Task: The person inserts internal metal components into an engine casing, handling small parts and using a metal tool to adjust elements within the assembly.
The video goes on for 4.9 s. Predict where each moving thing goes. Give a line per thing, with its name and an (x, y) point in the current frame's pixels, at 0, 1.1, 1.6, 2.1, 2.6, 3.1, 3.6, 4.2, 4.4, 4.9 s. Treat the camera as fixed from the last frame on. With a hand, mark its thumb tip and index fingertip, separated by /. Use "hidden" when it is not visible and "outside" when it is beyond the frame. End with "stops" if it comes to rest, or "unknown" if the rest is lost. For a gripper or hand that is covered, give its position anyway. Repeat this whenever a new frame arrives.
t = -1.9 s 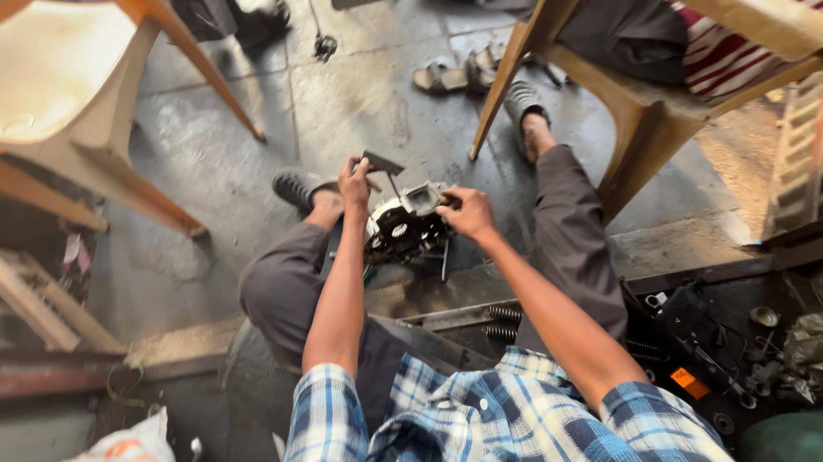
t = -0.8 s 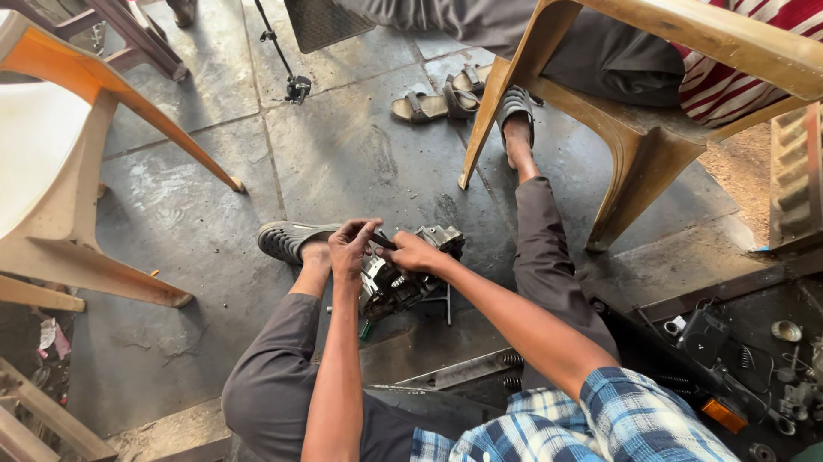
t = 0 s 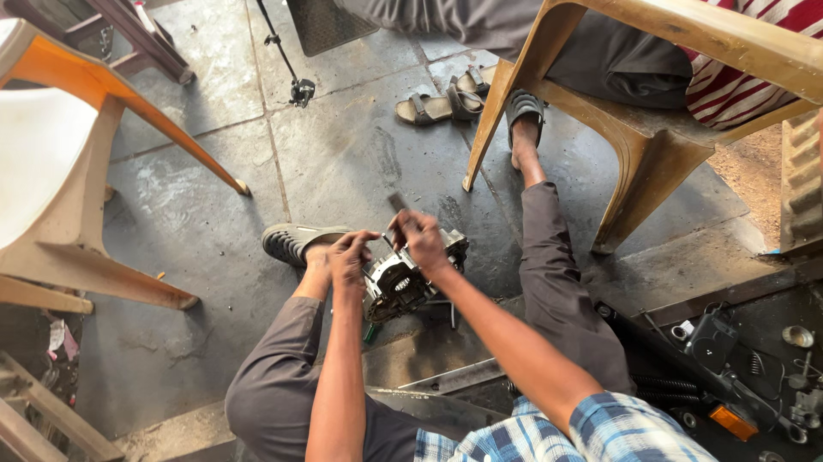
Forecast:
silver engine casing half: (409, 275) (412, 286) (412, 286) (412, 286) (412, 286) (412, 286) (412, 286) (408, 281) (407, 286) (406, 291)
flat dark metal scraper: (403, 212) (412, 216) (420, 210) (395, 237) (392, 243) (396, 242) (425, 234) (426, 256) hidden hidden
left hand: (363, 229)/(368, 234) (354, 228)/(367, 240) (376, 239)/(383, 237) (380, 234)/(384, 236) (380, 235)/(378, 233) (383, 235)/(378, 233) (379, 233)/(380, 234) (381, 236)/(390, 229) (381, 238)/(390, 232) (382, 238)/(388, 236)
right hand: (396, 219)/(387, 234) (416, 215)/(405, 236) (424, 206)/(411, 232) (395, 238)/(392, 257) (390, 256)/(391, 269) (392, 251)/(389, 255) (421, 235)/(411, 239) (429, 261)/(423, 244) (439, 256)/(429, 246) (413, 245)/(417, 248)

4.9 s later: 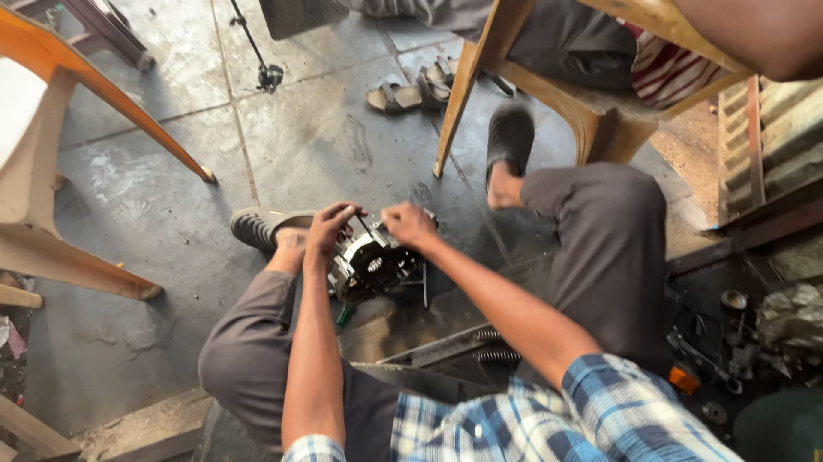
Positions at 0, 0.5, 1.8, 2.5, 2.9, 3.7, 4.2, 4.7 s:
left hand: (352, 208)/(358, 206) (351, 210)/(359, 209) (366, 209)/(370, 208) (368, 206)/(371, 203) (366, 196)/(368, 193) (372, 198)/(374, 194) (352, 205)/(354, 201) (356, 205)/(358, 204)
right hand: (383, 215)/(387, 218) (377, 242)/(382, 236) (381, 249)/(383, 235) (385, 245)/(389, 230) (388, 239)/(389, 227) (383, 228)/(388, 217) (372, 238)/(369, 224) (372, 243)/(373, 235)

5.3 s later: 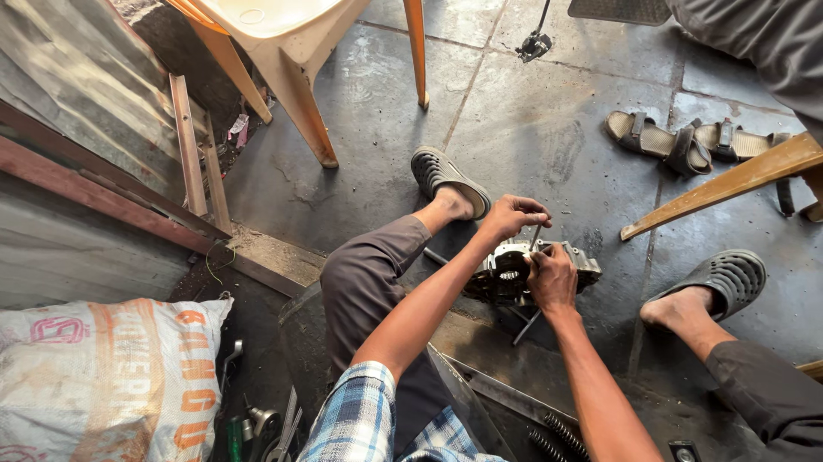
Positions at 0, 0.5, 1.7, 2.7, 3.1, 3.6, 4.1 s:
silver engine casing half: (525, 273) (519, 274) (541, 261) stops
left hand: (544, 217)/(546, 216) (545, 218)/(548, 216) (556, 213)/(559, 212) (563, 212)/(567, 211) stops

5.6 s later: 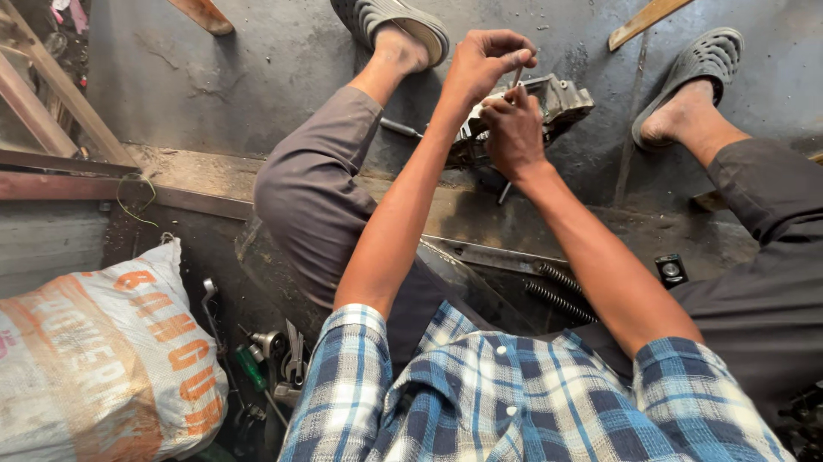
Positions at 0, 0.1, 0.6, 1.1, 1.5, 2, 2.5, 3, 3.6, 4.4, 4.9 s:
silver engine casing half: (507, 122) (508, 121) (507, 121) (505, 123) (505, 123) (505, 122) (504, 124) (507, 126) (504, 132) (501, 144) (505, 140)
left hand: (526, 53)/(530, 49) (530, 52)/(531, 49) (528, 54)/(531, 51) (527, 53)/(529, 49) (526, 55)/(528, 51) (525, 53)/(529, 50) (523, 55)/(526, 50) (526, 57)/(527, 54) (519, 64)/(522, 60) (518, 73)/(521, 69) (516, 72)/(519, 68)
right hand: (499, 122)/(488, 118) (502, 121)/(493, 115) (498, 124)/(487, 116) (503, 120)/(495, 118) (506, 117)/(498, 116) (503, 119)/(495, 115) (504, 122)/(497, 121) (497, 128)/(489, 120) (490, 126)/(486, 121) (482, 130)/(487, 130) (480, 127)/(482, 124)

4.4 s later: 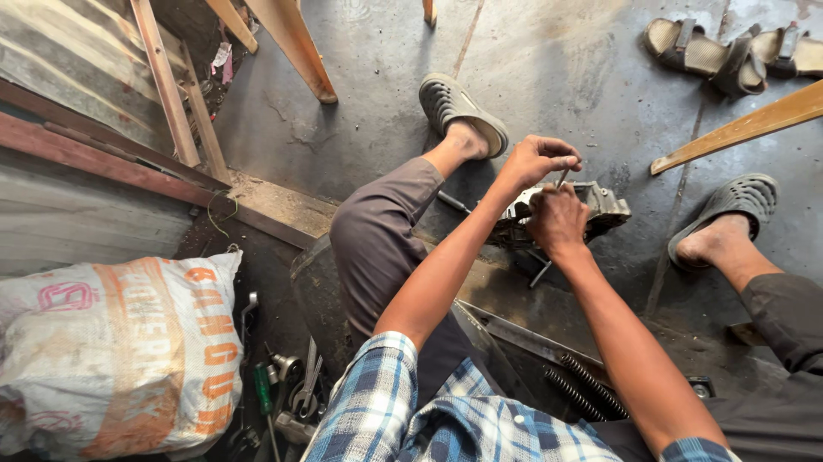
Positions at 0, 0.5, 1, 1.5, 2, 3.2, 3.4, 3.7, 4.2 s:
silver engine casing half: (550, 216) (555, 214) (557, 218) (554, 220) (557, 218) (572, 203) (580, 202) (561, 186) (596, 193)
flat dark metal scraper: hidden hidden hidden (536, 202) (533, 220) (574, 222) (588, 229) (592, 217) (599, 224)
left hand: (576, 161)/(580, 158) (575, 159)/(578, 158) (579, 163)/(581, 160) (575, 165)/(578, 162) (578, 159)/(580, 156) (604, 139)/(584, 140) (615, 149)/(598, 148) (582, 128)/(582, 133) (637, 172)/(648, 148)
right hand: (535, 202)/(539, 203) (534, 200)/(536, 198) (533, 203)/(537, 204) (530, 213)/(533, 207) (533, 219)/(528, 209) (578, 226)/(580, 213) (590, 232)/(591, 212) (589, 220)/(595, 206) (599, 228)/(602, 219)

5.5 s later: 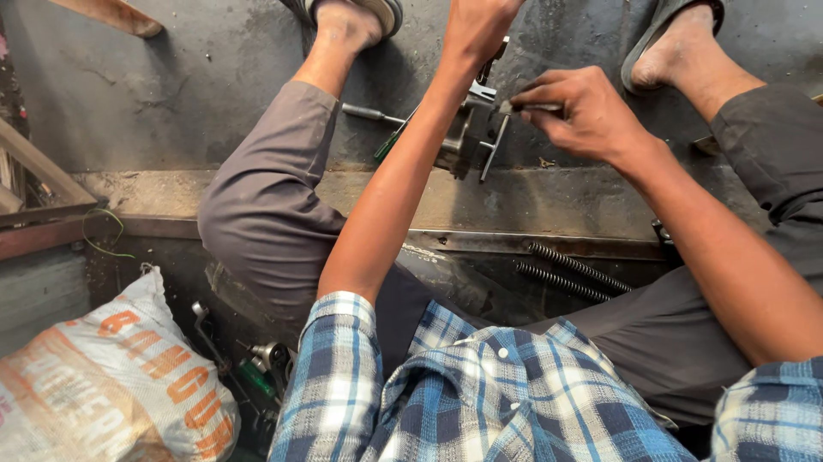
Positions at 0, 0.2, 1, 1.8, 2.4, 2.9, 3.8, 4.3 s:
silver engine casing half: (475, 107) (469, 110) (475, 114) (466, 112) (470, 108) (469, 110) (459, 118) (458, 120)
flat dark metal scraper: (527, 107) (536, 92) (511, 103) (492, 99) (504, 110) (499, 101) (479, 100) (490, 106)
right hand: (529, 111)/(517, 98) (531, 104)/(518, 89) (516, 109)/(499, 99) (493, 102)/(477, 93) (502, 111)/(486, 107) (501, 106)/(484, 100) (476, 102)/(461, 90) (485, 111)/(470, 101)

